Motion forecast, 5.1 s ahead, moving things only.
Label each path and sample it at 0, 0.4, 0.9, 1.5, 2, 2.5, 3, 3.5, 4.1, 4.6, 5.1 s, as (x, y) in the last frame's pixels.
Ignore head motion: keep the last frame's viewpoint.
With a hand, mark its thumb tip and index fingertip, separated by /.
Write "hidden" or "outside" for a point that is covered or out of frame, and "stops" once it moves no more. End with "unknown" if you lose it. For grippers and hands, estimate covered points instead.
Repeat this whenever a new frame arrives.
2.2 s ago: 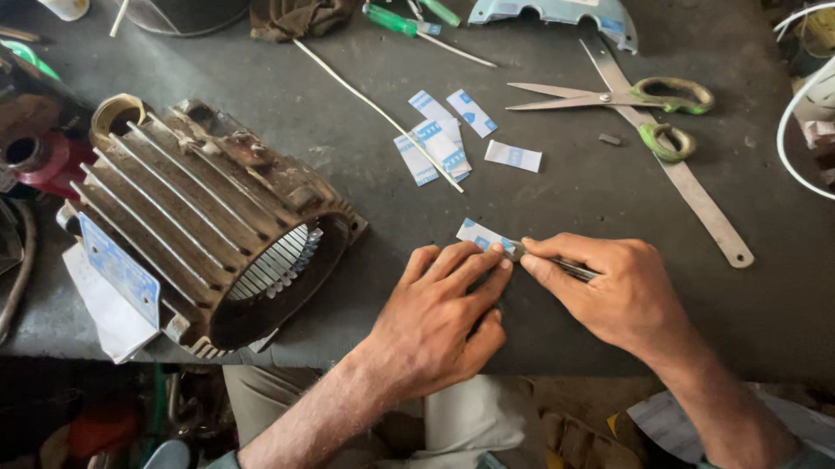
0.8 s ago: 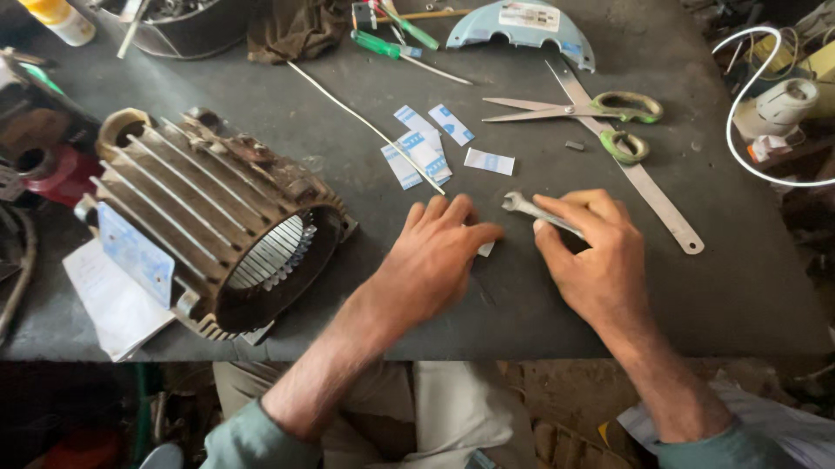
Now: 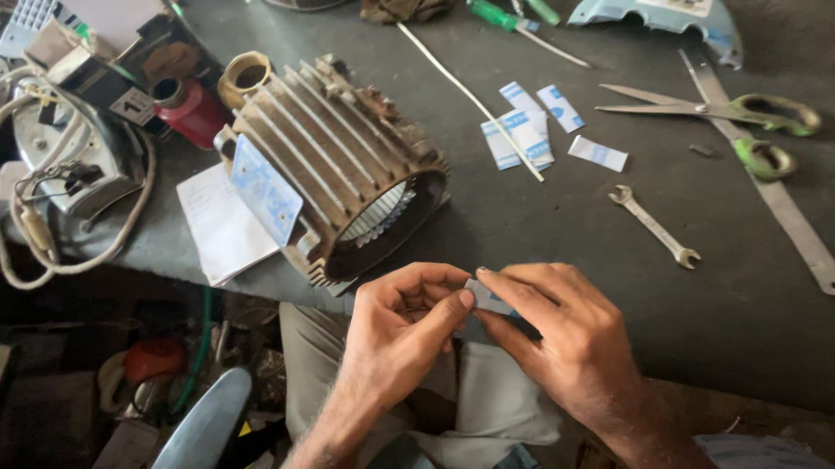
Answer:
finned metal motor housing: (337, 176) (337, 176) (337, 176) (337, 176) (341, 228) (388, 134) (489, 169) (411, 147) (432, 143) (429, 151) (425, 153)
white paper strip with blue patches: (488, 296) (456, 302) (434, 330) (518, 273) (594, 238) (592, 239) (646, 234) (533, 239) (443, 208) (450, 207) (441, 207)
left hand: (467, 298)/(471, 286) (455, 334)/(453, 310) (429, 354)/(425, 341) (368, 280)/(207, 205) (380, 325)/(236, 188) (445, 172)/outside (539, 263)/(569, 161) (508, 88)/(468, 56) (501, 126)/(478, 61) stops
right hand: (487, 316)/(484, 272) (467, 330)/(460, 296) (443, 368)/(432, 320) (528, 300)/(530, 275) (590, 254)/(612, 233) (590, 251)/(610, 238) (640, 249)/(657, 249) (534, 255)/(549, 239) (448, 219)/(458, 207) (446, 212)/(454, 200) (446, 205)/(454, 201)

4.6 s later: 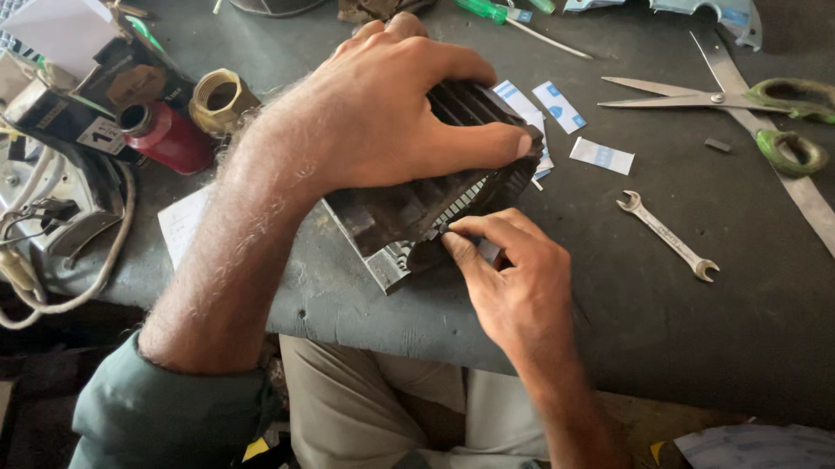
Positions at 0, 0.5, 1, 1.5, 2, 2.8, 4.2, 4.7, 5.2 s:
finned metal motor housing: (424, 176) (420, 177) (418, 175) (414, 171) (415, 180) (399, 181) (416, 155) stops
left hand: (512, 153)/(476, 78) (506, 150)/(472, 76) (511, 153)/(475, 70) (510, 158)/(474, 74) (507, 156)/(479, 71) (499, 163)/(473, 78) (510, 145)/(474, 68) (509, 143)/(477, 64) (515, 159)/(473, 56)
right hand: (447, 237)/(455, 224) (446, 229)/(455, 224) (438, 235)/(448, 217) (439, 234)/(447, 218) (437, 244)/(451, 226) (442, 252)/(452, 244) (447, 223)/(455, 211) (456, 222)/(463, 203) (481, 226)/(488, 210)

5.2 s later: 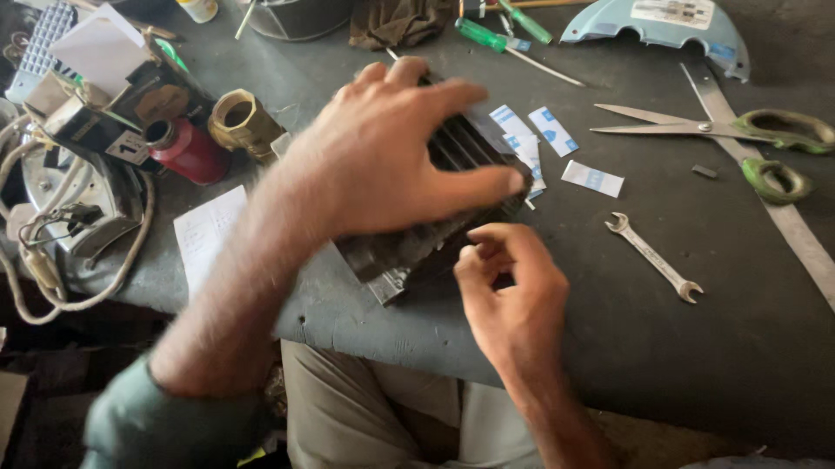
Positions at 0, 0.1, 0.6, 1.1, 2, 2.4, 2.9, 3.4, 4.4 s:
finned metal motor housing: (411, 189) (400, 187) (383, 180) stops
white paper strip with blue ends: hidden hidden hidden hidden hidden hidden hidden (547, 154) (580, 177)
white paper strip with blue middle band: (592, 179) (592, 179) (592, 179) (592, 179) (571, 180) (576, 162) (583, 139) (579, 137) (571, 133)
left hand: (494, 193)/(460, 95) (484, 148)/(447, 52) (394, 65)/(407, 99) (392, 70)/(401, 114) (459, 411)/(462, 375) (517, 340)/(519, 308) (534, 339)/(536, 305) (533, 323)/(534, 293) (536, 218)/(537, 205)
right hand: (469, 253)/(476, 238) (457, 251)/(465, 236) (430, 249)/(438, 242) (437, 247)/(442, 238) (586, 183)/(583, 161) (517, 189)/(520, 159) (515, 191)/(503, 145) (551, 164)/(557, 125) (565, 202)/(562, 195)

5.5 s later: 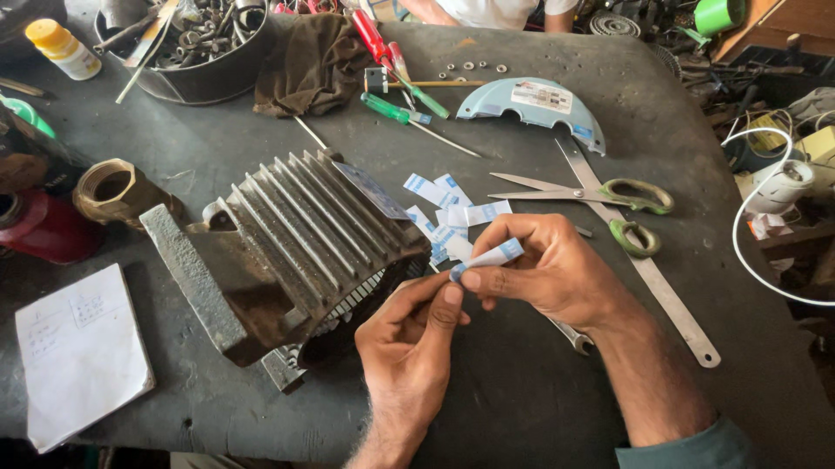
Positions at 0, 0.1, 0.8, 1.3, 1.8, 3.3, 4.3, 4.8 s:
white paper strip with blue ends: (488, 258) (488, 259) (487, 262) (489, 263) (478, 267) (482, 270) (478, 301) (461, 303)

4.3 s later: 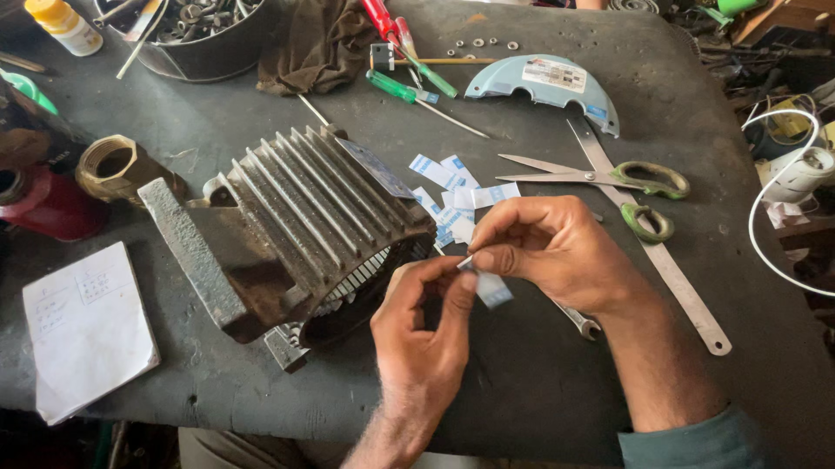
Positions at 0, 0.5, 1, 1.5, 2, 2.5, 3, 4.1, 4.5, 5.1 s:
white paper strip with blue ends: (487, 283) (469, 284) (469, 287) (469, 255) (488, 236) (496, 245) (500, 247) (478, 252) (463, 266) (467, 285)
left hand: (470, 281)/(461, 263) (458, 275)/(453, 258) (447, 275)/(450, 265) (464, 277)/(461, 254) (457, 280)/(461, 248) (462, 277)/(467, 256) (462, 278)/(470, 258) (452, 278)/(452, 259) (445, 275)/(442, 263) (453, 282)/(447, 265)
right hand: (482, 261)/(472, 246) (476, 263)/(466, 254) (472, 271)/(465, 264) (481, 265)/(479, 244) (485, 252)/(480, 241) (486, 265)/(478, 254) (486, 267)/(483, 260) (473, 260)/(475, 246) (475, 272)/(466, 254) (475, 270)/(466, 259)

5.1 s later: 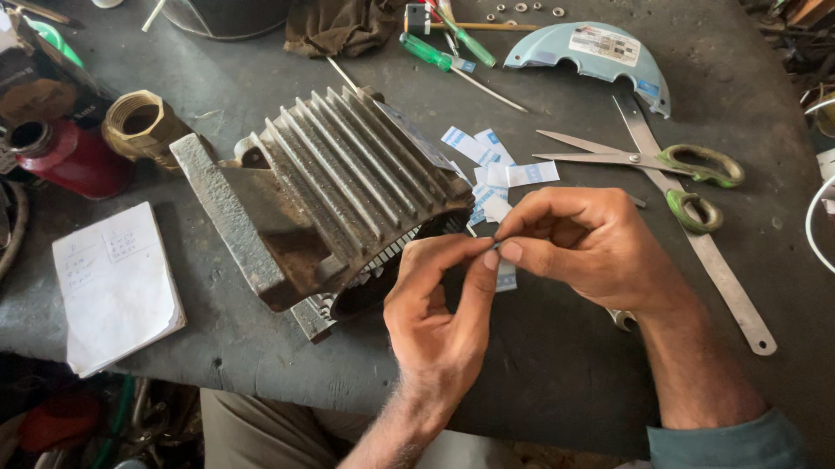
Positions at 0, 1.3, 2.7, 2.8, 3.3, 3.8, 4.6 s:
small steel wrench: (617, 315) (617, 315) (581, 303) (581, 300) (555, 329) (538, 335) (547, 357)
white paper strip with blue ends: (504, 267) (512, 285) (476, 313) (474, 311) stops
left hand: (490, 263)/(485, 245) (492, 263)/(485, 250) (482, 363)/(496, 340) (485, 370)/(498, 339) (494, 383)/(496, 325) (491, 385)/(491, 331) (480, 370)/(486, 323)
right hand: (513, 251)/(503, 239) (519, 255)/(505, 246) (589, 320)/(601, 308) (580, 322)/(584, 278) (531, 333)/(534, 298) (529, 344)/(530, 330) (520, 348)/(522, 330)

